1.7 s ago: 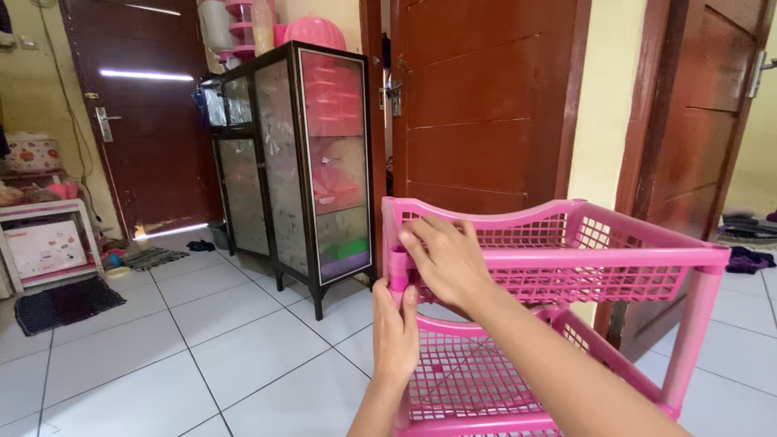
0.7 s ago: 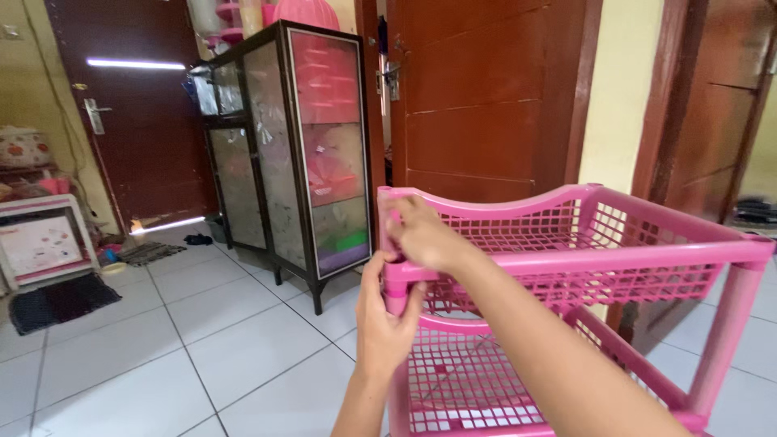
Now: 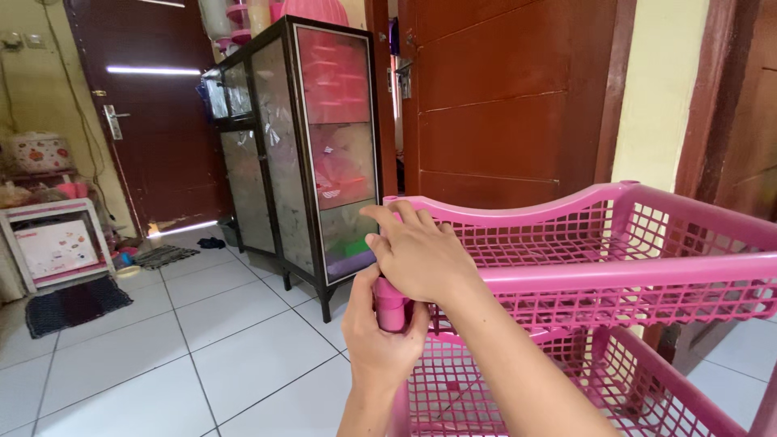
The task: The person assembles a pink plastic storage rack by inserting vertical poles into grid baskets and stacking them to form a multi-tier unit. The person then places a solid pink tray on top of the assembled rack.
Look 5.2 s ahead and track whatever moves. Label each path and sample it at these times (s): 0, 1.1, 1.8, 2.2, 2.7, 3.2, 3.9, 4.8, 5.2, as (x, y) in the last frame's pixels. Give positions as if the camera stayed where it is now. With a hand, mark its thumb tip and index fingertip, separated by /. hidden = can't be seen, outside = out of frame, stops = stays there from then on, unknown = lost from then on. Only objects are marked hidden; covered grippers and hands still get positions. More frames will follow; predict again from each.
pink plastic basket rack: (571, 313) (481, 312) (481, 316) (476, 323) (502, 327) (466, 324) (443, 322) (508, 339) (512, 322)
left hand: (418, 295)/(388, 263) (712, 336)/(716, 248) (742, 345)/(722, 257) (654, 286)/(623, 276) (686, 297)/(616, 271) (510, 249)/(478, 257) (451, 240)/(429, 259) (447, 309)/(399, 257) (442, 315)/(414, 322)
right hand: (373, 239)/(371, 209) outside/(751, 277) outside/(756, 275) (758, 313)/(742, 326) (668, 369)/(682, 341) (716, 329)/(696, 301) (541, 403)/(532, 342) (494, 324)/(491, 260) (382, 221)/(385, 212)

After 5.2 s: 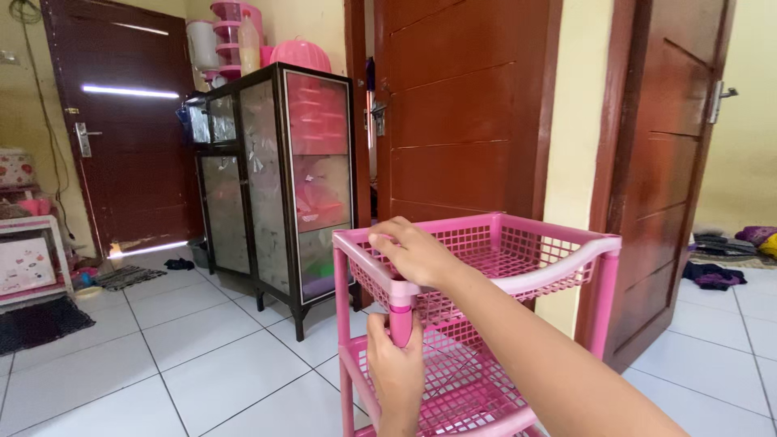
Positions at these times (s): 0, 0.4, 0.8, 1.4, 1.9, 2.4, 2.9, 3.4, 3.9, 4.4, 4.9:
pink plastic basket rack: (474, 330) (477, 326) (479, 321) (439, 326) (425, 319) (409, 334) (514, 386) (514, 386) (514, 386) (514, 386) (408, 333)
pink plastic pole: hidden hidden hidden hidden hidden outside outside outside outside outside (764, 224)
left hand: (417, 317)/(395, 324) (412, 313)/(392, 316) (411, 311)/(389, 318) (403, 301)/(376, 263) (454, 287)/(445, 286) (447, 292)/(439, 282) (672, 430)/(670, 391) outside outside (692, 328)/(666, 271) (596, 284)/(577, 286)
right hand: (372, 242)/(372, 236) (369, 260)/(362, 242) (358, 258)/(350, 236) (644, 277)/(654, 261) (577, 196)/(582, 178) (680, 264)/(675, 258) outside outside outside outside (719, 247)/(700, 250)

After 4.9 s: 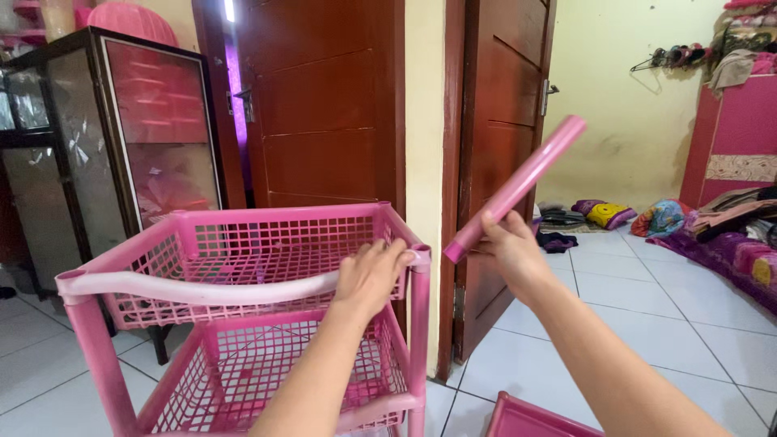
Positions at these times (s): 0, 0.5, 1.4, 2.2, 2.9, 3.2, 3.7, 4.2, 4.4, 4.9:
pink plastic basket rack: (255, 328) (259, 314) (252, 313) (247, 297) (260, 310) (297, 326) (297, 333) (390, 338) stops
pink plastic pole: (515, 189) (481, 186) (438, 177) (430, 170) (434, 172) (453, 165) (466, 157) stops
left hand: (406, 254)/(395, 258) (428, 263)/(413, 265) (434, 278)/(410, 275) (425, 283)/(402, 279) (423, 266)/(403, 247) (286, 252)/(263, 230) (152, 287)/(131, 284) (463, 382)/(459, 361) outside/(502, 427) outside/(477, 424)
right hand: (487, 211)/(480, 215) (463, 205)/(460, 214) (436, 224)/(423, 218) (401, 193)/(424, 217) (408, 183)/(417, 198) (420, 185)/(444, 198) (497, 242)/(503, 254) outside outside outside

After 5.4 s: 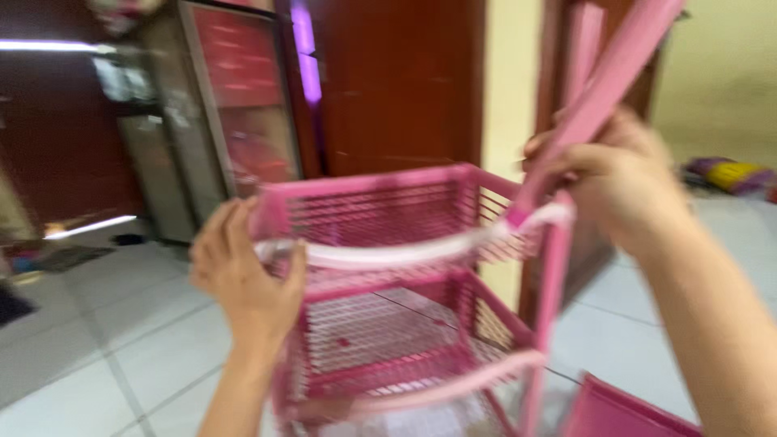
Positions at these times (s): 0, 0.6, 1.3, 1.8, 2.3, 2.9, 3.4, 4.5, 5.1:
pink plastic basket rack: (407, 310) (399, 278) (409, 297) (402, 288) (411, 289) (428, 300) (439, 346) stops
pink plastic pole: (595, 109) (287, 184) (239, 185) (233, 187) (245, 187) (240, 173) (230, 215) hidden hidden
left hand: (305, 248)/(265, 208) (286, 290)/(259, 263) (277, 281)/(258, 262) (276, 279)/(265, 267) (276, 273)/(263, 263) (275, 279)/(264, 270) (282, 323)/(226, 311) outside outside
right hand: (564, 164)/(559, 125) (261, 217)/(265, 219) (220, 216)/(230, 223) (212, 224)/(231, 227) (220, 219)/(226, 228) (215, 201)/(220, 210) (206, 227)/(242, 215) outside outside

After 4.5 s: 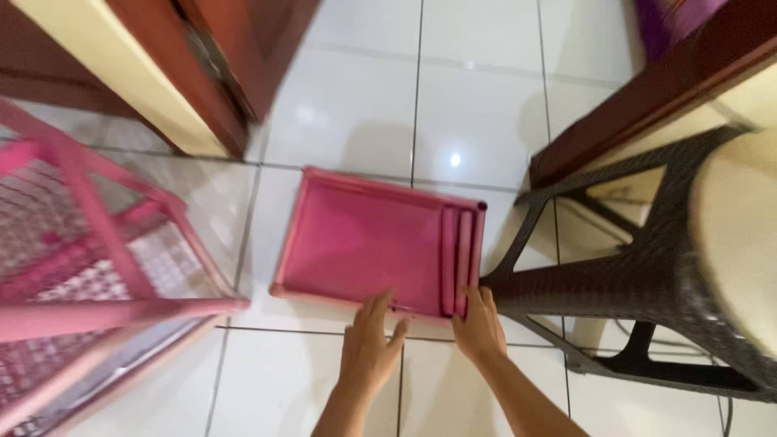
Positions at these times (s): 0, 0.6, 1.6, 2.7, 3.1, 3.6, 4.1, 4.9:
pink plastic basket rack: (91, 267) (91, 267) (91, 267) outside outside outside outside outside
pink plastic pole: (448, 260) (462, 269) (292, 70) outside outside outside outside hidden
left hand: (404, 322)/(388, 286) (411, 326)/(402, 295) (157, 391)/(134, 313) outside outside outside outside outside
right hand: (460, 314)/(464, 287) (453, 323)/(451, 299) (240, 188)/(253, 145) outside outside outside outside outside

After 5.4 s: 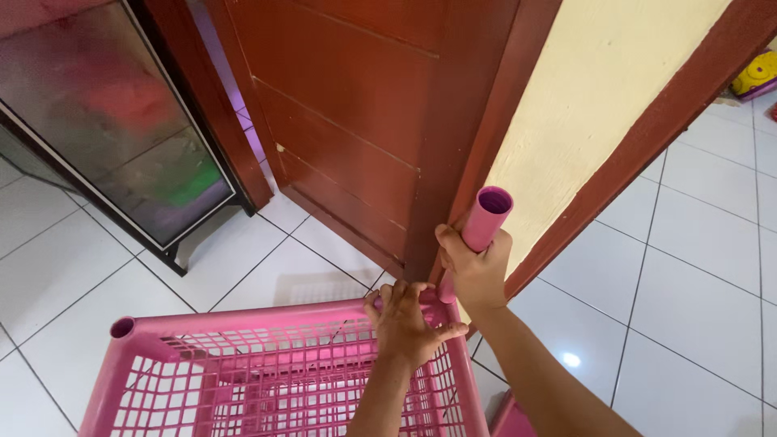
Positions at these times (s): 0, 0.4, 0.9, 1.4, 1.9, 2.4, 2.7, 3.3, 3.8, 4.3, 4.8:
pink plastic basket rack: (285, 376) (275, 375) (280, 381) (285, 364) (286, 362) (286, 423) (246, 393) stops
pink plastic pole: (474, 243) (474, 237) (473, 242) (469, 227) (472, 230) (480, 228) (480, 228) hidden hidden hidden hidden
left hand: (469, 336)/(429, 289) (466, 334)/(433, 288) (471, 332)/(432, 285) (472, 329)/(432, 282) (474, 331)/(432, 282) (468, 331)/(436, 287) (471, 395)/(461, 369) outside outside outside outside
right hand: (442, 229)/(453, 246) (445, 216)/(451, 241) (433, 235)/(451, 235) (429, 240)/(461, 256) (442, 225)/(453, 249) (465, 273)/(481, 247) (668, 416)/(665, 396) outside outside outside outside

